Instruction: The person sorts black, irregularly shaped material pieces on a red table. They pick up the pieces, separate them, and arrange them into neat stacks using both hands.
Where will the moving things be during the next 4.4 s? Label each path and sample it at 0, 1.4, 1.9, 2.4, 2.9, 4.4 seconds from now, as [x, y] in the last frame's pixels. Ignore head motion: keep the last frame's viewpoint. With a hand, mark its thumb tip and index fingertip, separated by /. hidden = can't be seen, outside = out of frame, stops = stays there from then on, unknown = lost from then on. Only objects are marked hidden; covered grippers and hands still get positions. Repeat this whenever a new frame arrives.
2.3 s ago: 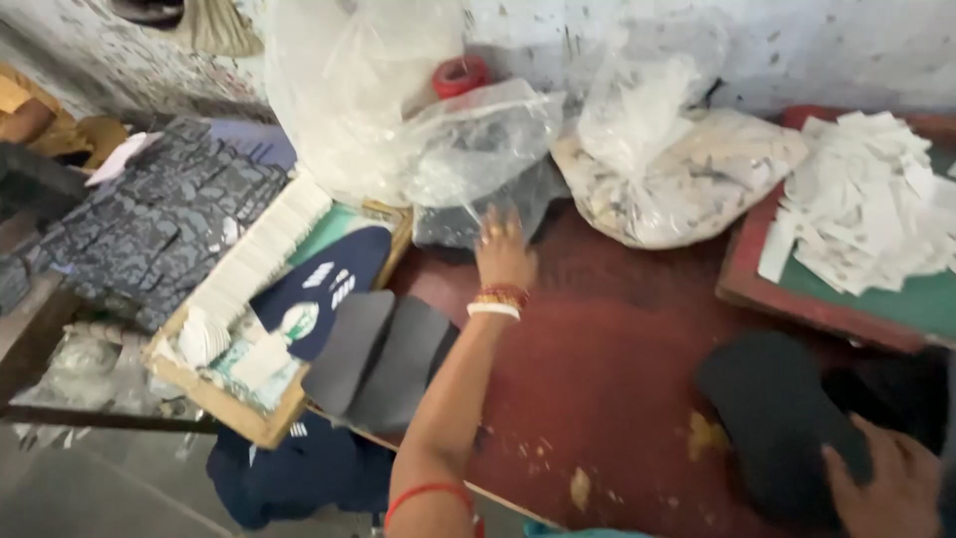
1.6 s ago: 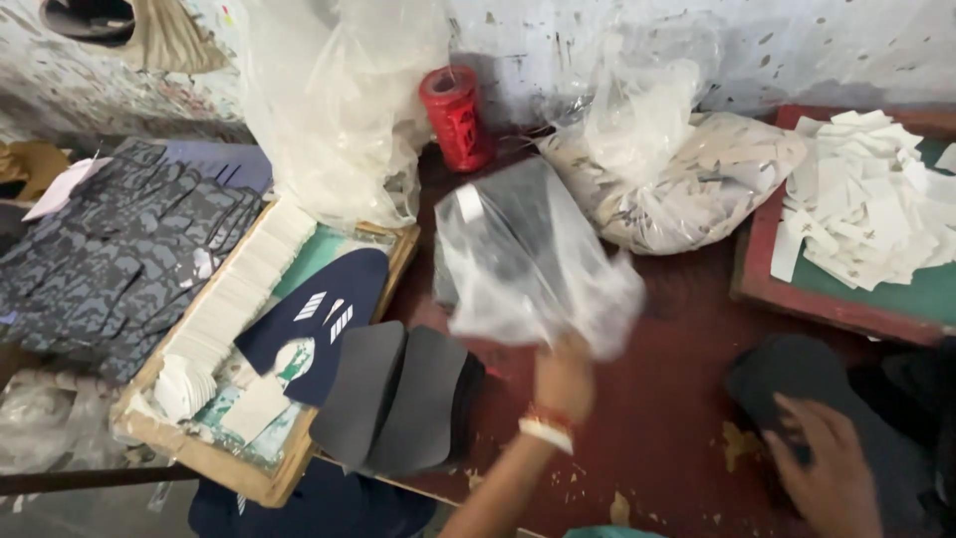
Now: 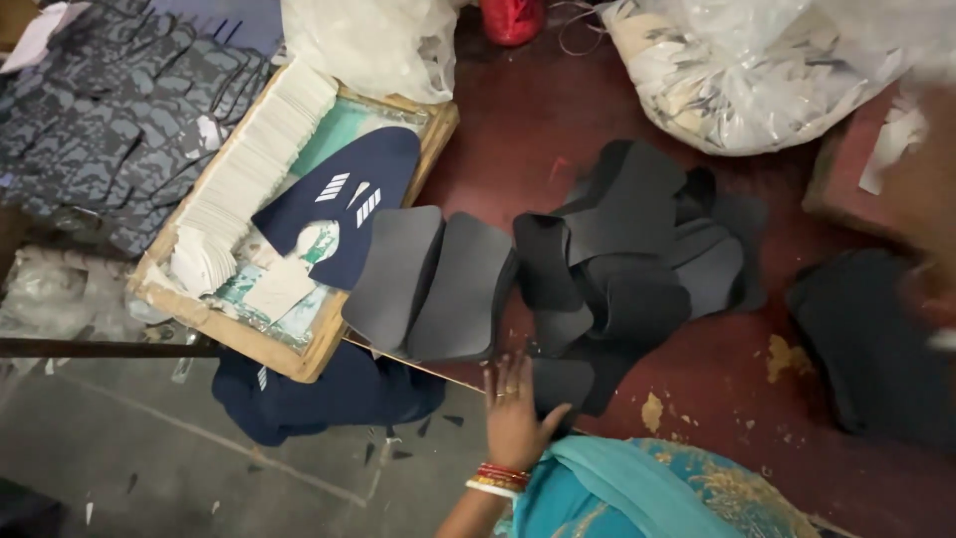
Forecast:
black material piece: hidden [700, 333] [784, 398] [805, 378] hidden hidden
black material piece: hidden hidden [678, 350] [678, 350] [713, 358] [776, 413]
left hand: [563, 402]/[525, 354] [683, 363]/[681, 348] [800, 390]/[777, 363] [769, 394]/[756, 394] [749, 365]/[717, 348] [755, 378]/[765, 404]
right hand: [722, 248]/[701, 167] [712, 371]/[734, 367] [830, 404]/[843, 390] [931, 357]/outside outside outside

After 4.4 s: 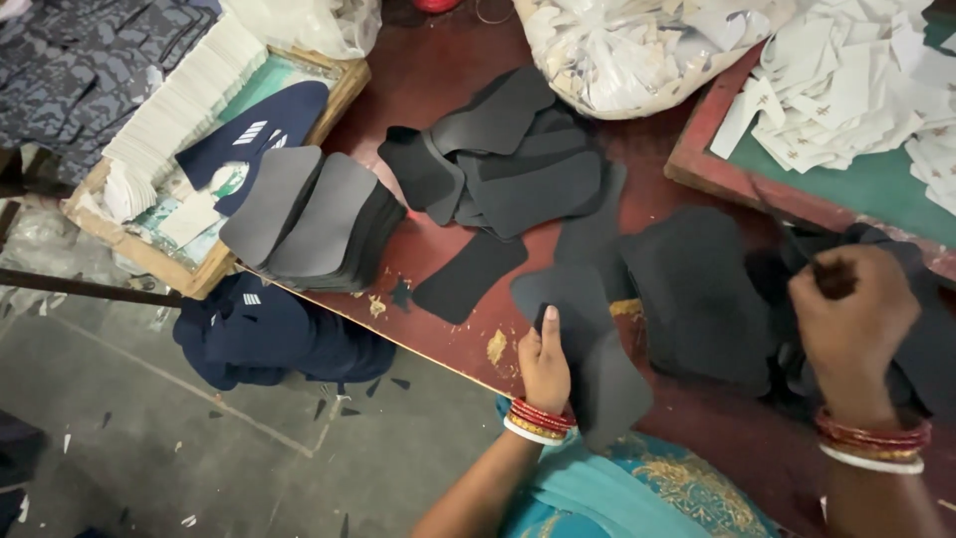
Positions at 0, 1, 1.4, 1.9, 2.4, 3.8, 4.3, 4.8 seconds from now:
black material piece: [583, 351] [897, 314] [889, 306] hidden hidden hidden hidden hidden
black material piece: [469, 276] [469, 276] [476, 266] [481, 279] [557, 304] [896, 307] [882, 312] [882, 312]
black material piece: hidden [587, 278] [587, 278] [587, 278] [587, 278] [587, 284] [570, 302] [694, 291]
left hand: [552, 313]/[564, 339] [493, 293]/[492, 283] [467, 274]/[442, 255] [495, 294]/[488, 253] [525, 324]/[522, 289] [545, 293]/[525, 266] [529, 326]/[531, 311] [571, 253]/[533, 253]
right hand: [793, 275]/[811, 273] [932, 320]/[934, 279] [890, 316]/[905, 300] [891, 315]/[900, 302] [745, 309]/[748, 287] [864, 318]/[869, 299] [716, 335]/[715, 313] [735, 299]/[745, 259]

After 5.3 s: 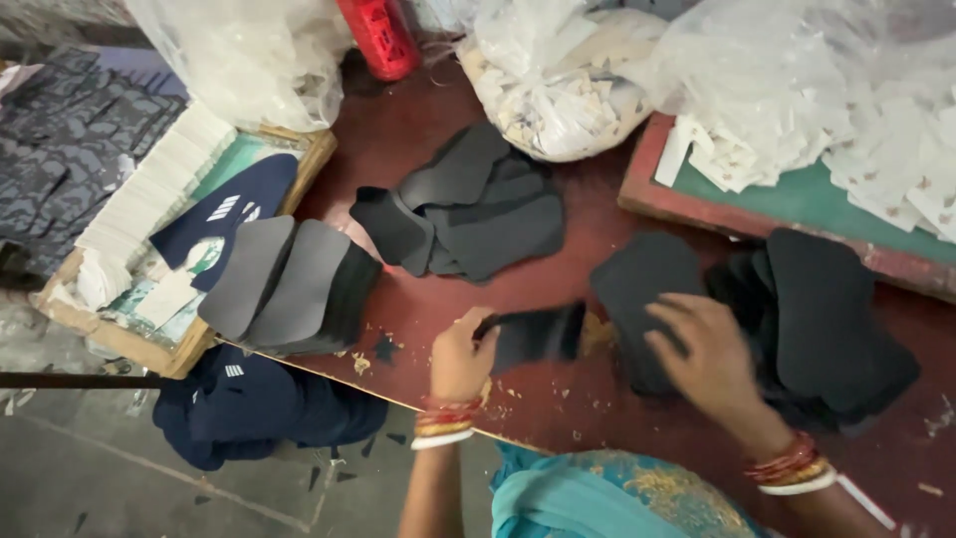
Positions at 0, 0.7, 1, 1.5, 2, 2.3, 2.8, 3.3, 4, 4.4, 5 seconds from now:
black material piece: [535, 335] [669, 307] [669, 305] [669, 305] [669, 305] [669, 305] [669, 305] [669, 305] [669, 305] hidden hidden
small bunch of black pieces: hidden [519, 220] [530, 300] [551, 346] [546, 377] [564, 367] [574, 374] [583, 370] [609, 372] [613, 379] [641, 326]
left hand: [498, 328]/[497, 314] [527, 239]/[503, 186] [528, 299]/[512, 273] [541, 333]/[540, 312] [535, 343]/[584, 334] [590, 369]/[601, 351] [565, 355]/[594, 345] [589, 359]/[592, 338] [604, 352]/[615, 331] [582, 355]/[604, 343] [565, 313]/[552, 286]
right hand: [647, 342]/[650, 307] [685, 327]/[686, 289] [683, 324]/[687, 289] [586, 339]/[583, 321] [584, 373]/[579, 348] [616, 363]/[623, 334] [638, 362]/[648, 349] [618, 382]/[629, 334] [638, 386]/[647, 352] [837, 336]/[829, 310] [674, 322]/[698, 280]

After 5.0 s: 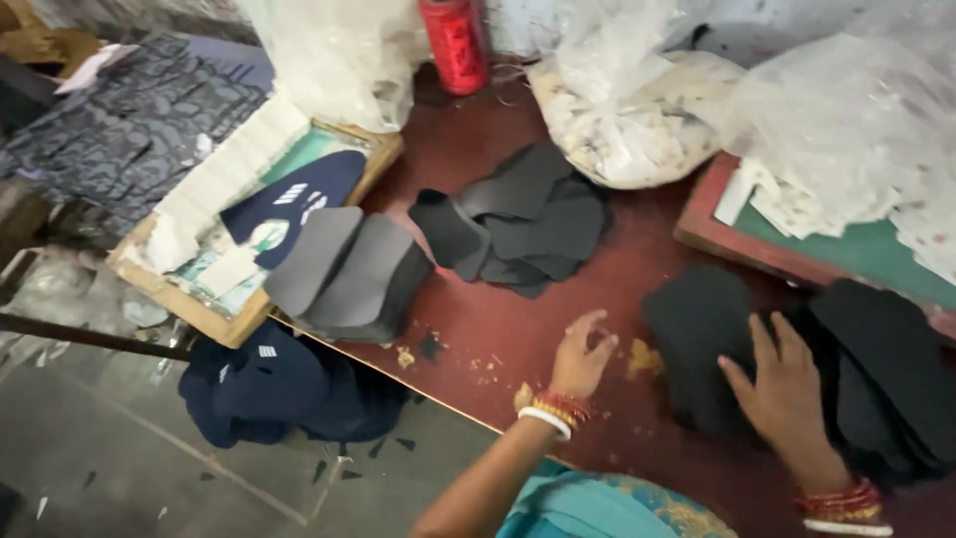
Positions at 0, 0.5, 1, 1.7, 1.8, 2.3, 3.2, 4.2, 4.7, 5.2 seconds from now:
small bunch of black pieces: [714, 351] [691, 327] stops
black material piece: hidden [515, 171] [559, 275] [550, 313] [559, 318] [877, 322] [861, 357] stops
small bunch of black pieces: hidden hidden hidden hidden hidden [543, 314] [576, 328] [581, 338] [589, 358] [606, 365]
black material piece: hidden hidden [473, 297] [497, 330] stops
left hand: [611, 337]/[601, 309] [508, 209]/[510, 164] [545, 328]/[558, 284] [529, 336]/[538, 321] [544, 339]/[558, 321] [540, 331]/[541, 316] [572, 337]/[566, 311] [518, 335]/[545, 375] [556, 346]/[593, 352] [594, 367]/[617, 358]
right hand: [725, 360]/[754, 321] [689, 358]/[704, 331] [625, 339]/[633, 335] [631, 363]/[628, 351] [627, 367]/[620, 356] [869, 377]/[897, 363] [608, 348]/[610, 308] [612, 375]/[616, 350] [633, 363]/[623, 333] [632, 368]/[655, 353]

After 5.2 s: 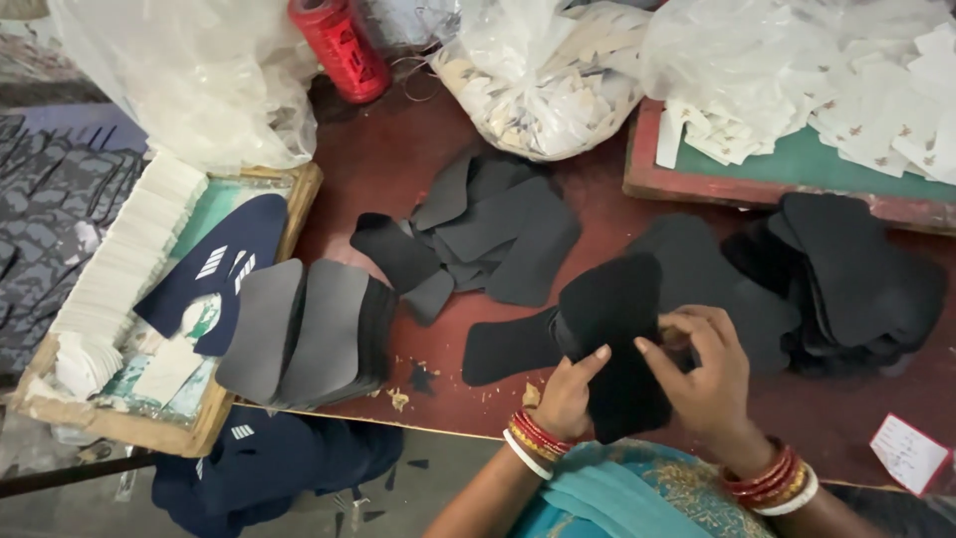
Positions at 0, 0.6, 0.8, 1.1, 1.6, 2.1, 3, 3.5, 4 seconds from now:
small bunch of black pieces: [615, 344] [608, 338] [611, 335] [592, 342] [598, 334] [619, 330] [632, 337] [710, 293] [702, 272]
black material piece: [511, 348] [511, 348] [511, 348] [511, 348] [511, 348] [511, 348] [511, 348] [511, 348] [530, 334]
left hand: [603, 349]/[621, 331] [592, 360]/[598, 339] [590, 336]/[603, 318] [572, 334]/[610, 310] [581, 322]/[612, 306] [602, 324]/[622, 311] [611, 348]/[616, 313] [635, 326]/[634, 305] [514, 350]/[491, 323]
right hand: [644, 341]/[662, 320] [766, 287]/[773, 268] [648, 329]/[655, 295] [711, 298]/[728, 262] [640, 354]/[640, 314] [643, 351]/[653, 305] [673, 327]/[681, 296] [749, 304]/[755, 305] [767, 296]/[763, 273]

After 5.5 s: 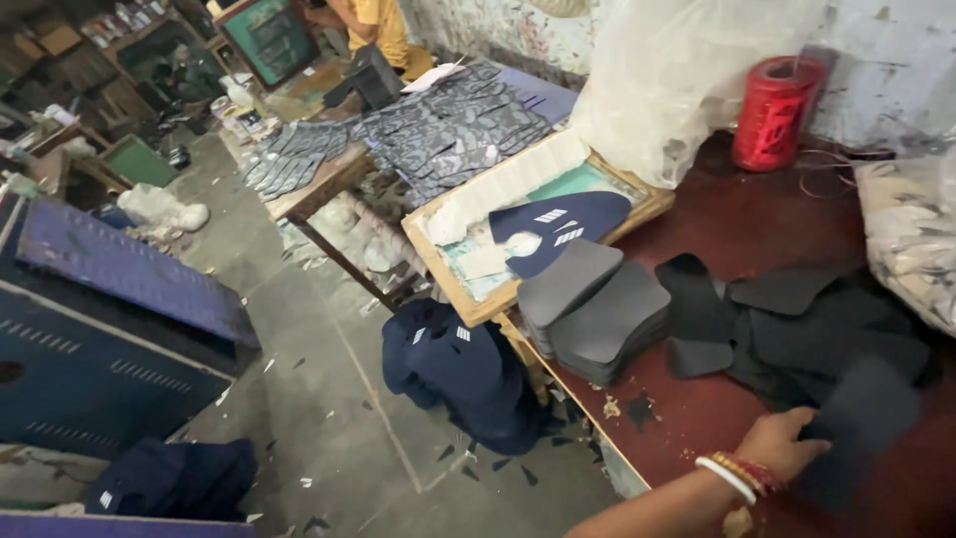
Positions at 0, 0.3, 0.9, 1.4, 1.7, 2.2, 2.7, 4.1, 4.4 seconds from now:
small bunch of black pieces: [863, 426] [900, 465] [875, 524] outside outside outside outside outside outside
black material piece: hidden hidden hidden hidden hidden hidden hidden [806, 362] [806, 413]
left hand: [829, 444]/[823, 426] [863, 520]/[846, 507] outside outside outside outside outside [777, 357]/[790, 318] [774, 423]/[780, 374]

